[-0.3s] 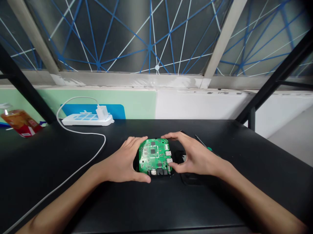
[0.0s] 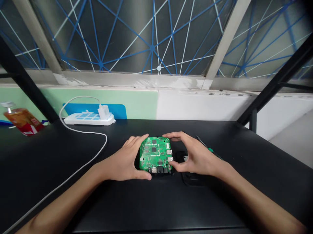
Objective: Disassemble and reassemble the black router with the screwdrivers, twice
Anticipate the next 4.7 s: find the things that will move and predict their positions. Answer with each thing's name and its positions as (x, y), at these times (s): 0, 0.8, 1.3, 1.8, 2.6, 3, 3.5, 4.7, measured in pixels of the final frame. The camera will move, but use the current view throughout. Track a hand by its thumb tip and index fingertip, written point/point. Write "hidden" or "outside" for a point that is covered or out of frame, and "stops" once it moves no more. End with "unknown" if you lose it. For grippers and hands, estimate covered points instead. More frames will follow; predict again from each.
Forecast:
green circuit board: (156, 155) (156, 148) (156, 147) (156, 148) (152, 152) (153, 154) (156, 143) (154, 148)
left hand: (151, 177)/(150, 135) (147, 166)/(149, 130) (147, 162)/(149, 130) (149, 164)/(150, 128) (159, 175)/(143, 124) (161, 180)/(145, 123) (154, 162)/(138, 119) (150, 163)/(152, 130)
right hand: (173, 161)/(166, 136) (172, 159)/(167, 130) (166, 163)/(164, 127) (166, 163)/(163, 128) (160, 184)/(164, 127) (158, 178)/(162, 129) (162, 162)/(169, 123) (164, 166)/(166, 126)

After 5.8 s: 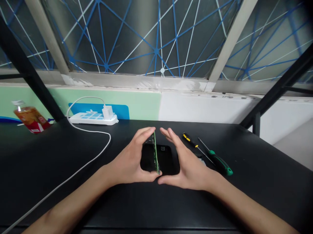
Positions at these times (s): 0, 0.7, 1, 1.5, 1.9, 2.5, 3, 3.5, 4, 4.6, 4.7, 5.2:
green circuit board: (156, 152) (158, 148) (160, 147) (159, 149) (157, 148) (156, 153) (157, 155) (157, 157) (157, 160) stops
left hand: (159, 173)/(157, 129) (159, 171)/(156, 127) (154, 168)/(156, 129) (151, 166)/(155, 127) (151, 166)/(152, 124) (149, 173)/(153, 129) (149, 183)/(151, 133) (148, 180)/(152, 136) (148, 182)/(154, 143) (148, 184)/(154, 147) (148, 184)/(154, 147) (148, 184)/(153, 151)
right hand: (160, 183)/(170, 128) (163, 168)/(168, 127) (167, 165)/(167, 126) (167, 167)/(168, 128) (177, 154)/(175, 122) (174, 161)/(170, 127) (174, 163)/(169, 130) (174, 165)/(167, 132) (174, 167)/(166, 136) (173, 168)/(163, 139) (173, 168)/(163, 139) (172, 164)/(163, 141)

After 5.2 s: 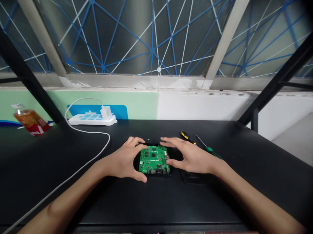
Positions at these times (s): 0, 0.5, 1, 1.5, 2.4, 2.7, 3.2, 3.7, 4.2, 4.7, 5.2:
black router cover with label and metal plate: (194, 177) (194, 177) (194, 177) (193, 167) (151, 152) (150, 151) (150, 152) (151, 153) (154, 156) (150, 155) (154, 146)
left hand: (146, 182)/(151, 150) (146, 182)/(151, 150) (146, 181)/(151, 150) (145, 183)/(149, 150) (151, 172)/(150, 130) (148, 170)/(148, 129) (146, 171)/(148, 129) (149, 171)/(151, 130) (159, 179)/(159, 127) (158, 183)/(149, 125) (155, 169)/(143, 120)
right hand: (169, 162)/(161, 139) (180, 151)/(175, 128) (204, 184)/(189, 145) (205, 186)/(190, 142) (158, 171)/(151, 127) (160, 176)/(156, 127) (163, 171)/(162, 125) (162, 174)/(164, 123) (159, 191)/(169, 122) (156, 180)/(162, 125) (160, 166)/(168, 121)

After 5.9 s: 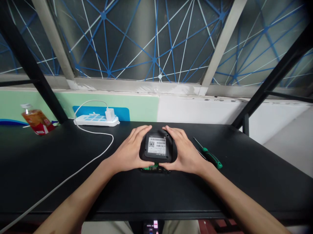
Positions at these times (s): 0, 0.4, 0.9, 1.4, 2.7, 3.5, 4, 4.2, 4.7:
black router cover with label and metal plate: (157, 146) (157, 147) (157, 152) (157, 155) (156, 157) (157, 159) (157, 159) (157, 159) (159, 160)
yellow and black screwdriver: (202, 155) (202, 155) (202, 155) (202, 155) (202, 155) (182, 138) (182, 132) (187, 124) (174, 130)
left hand: (154, 164)/(153, 127) (154, 166)/(153, 128) (154, 171)/(154, 134) (154, 174)/(154, 139) (154, 174)/(150, 142) (155, 175)/(153, 146) (151, 179)/(153, 147) (147, 181)/(152, 144) (151, 181)/(152, 153)
right hand: (161, 164)/(166, 125) (161, 165)/(165, 126) (163, 171)/(160, 131) (162, 173)/(158, 134) (161, 174)/(158, 138) (177, 139)/(179, 132) (183, 134)/(181, 126) (185, 126)/(188, 114) (174, 132)/(180, 125)

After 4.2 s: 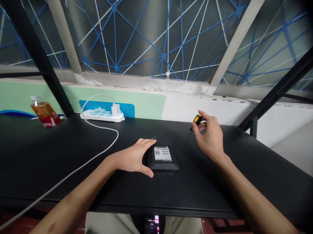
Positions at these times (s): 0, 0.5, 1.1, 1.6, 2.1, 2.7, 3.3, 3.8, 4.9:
black router shell tray: (165, 171) (169, 170) (165, 174) (157, 175) (158, 175) (158, 175) (158, 175) (158, 175) (160, 169)
black router cover with label and metal plate: (163, 157) (165, 157) (163, 163) (157, 163) (157, 163) (157, 163) (157, 163) (157, 163) (157, 157)
yellow and black screwdriver: (196, 122) (181, 128) (174, 132) (182, 129) (184, 131) (182, 132) (182, 135) (177, 130) (179, 137)
small screw: hidden (153, 137) (153, 137) (160, 142) (165, 149) (165, 150) (165, 152) hidden hidden
small screw: hidden (155, 136) (155, 136) (155, 136) (155, 136) (155, 136) (155, 136) (155, 136) (168, 159)
left hand: (154, 177)/(158, 141) (158, 178)/(158, 150) (150, 182)/(158, 157) (149, 162)/(150, 151) (146, 144)/(151, 144) (149, 148)/(153, 148) (156, 178)/(157, 152) (149, 187)/(157, 151) (151, 176)/(157, 145)
right hand: (193, 124)/(197, 112) (181, 130)/(188, 123) (174, 134)/(179, 127) (186, 125)/(190, 119) (188, 124)/(190, 118) (184, 126)/(187, 119) (182, 127)/(185, 126) (180, 128)/(186, 126) (180, 128)/(179, 125)

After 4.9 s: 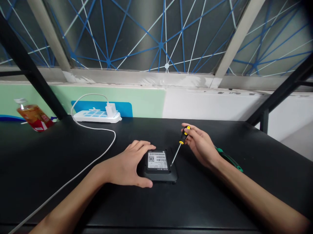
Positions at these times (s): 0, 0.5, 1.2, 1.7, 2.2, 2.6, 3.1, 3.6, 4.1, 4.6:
black router shell tray: (162, 181) (162, 182) (164, 181) (166, 180) (157, 181) (157, 181) (163, 197) (165, 204) (168, 182) (167, 170)
black router cover with label and metal plate: (158, 163) (160, 165) (161, 164) (164, 164) (157, 162) (157, 162) (161, 174) (163, 178) (166, 164) (165, 154)
yellow and black screwdriver: (183, 139) (180, 142) (186, 136) (185, 131) (170, 134) (171, 134) (173, 131) (169, 135) (183, 132) (177, 136)
small screw: (171, 165) (171, 171) hidden hidden hidden hidden (145, 146) (146, 145) (160, 151) (154, 156)
left hand: (151, 188)/(157, 149) (163, 199)/(170, 163) (167, 196)/(176, 175) (165, 184)/(171, 169) (139, 141)/(144, 144) (149, 170)/(147, 146) (147, 204)/(151, 166) (149, 212)/(152, 171) (154, 188)/(156, 155) (156, 175)/(156, 147)
right hand: (184, 127)/(182, 124) (180, 131)/(178, 127) (187, 126)/(185, 122) (190, 123)/(190, 117) (176, 130)/(178, 126) (176, 131)/(178, 126) (180, 129)/(182, 124) (174, 133)/(176, 128) (189, 124)/(188, 120) (183, 128)/(182, 122)

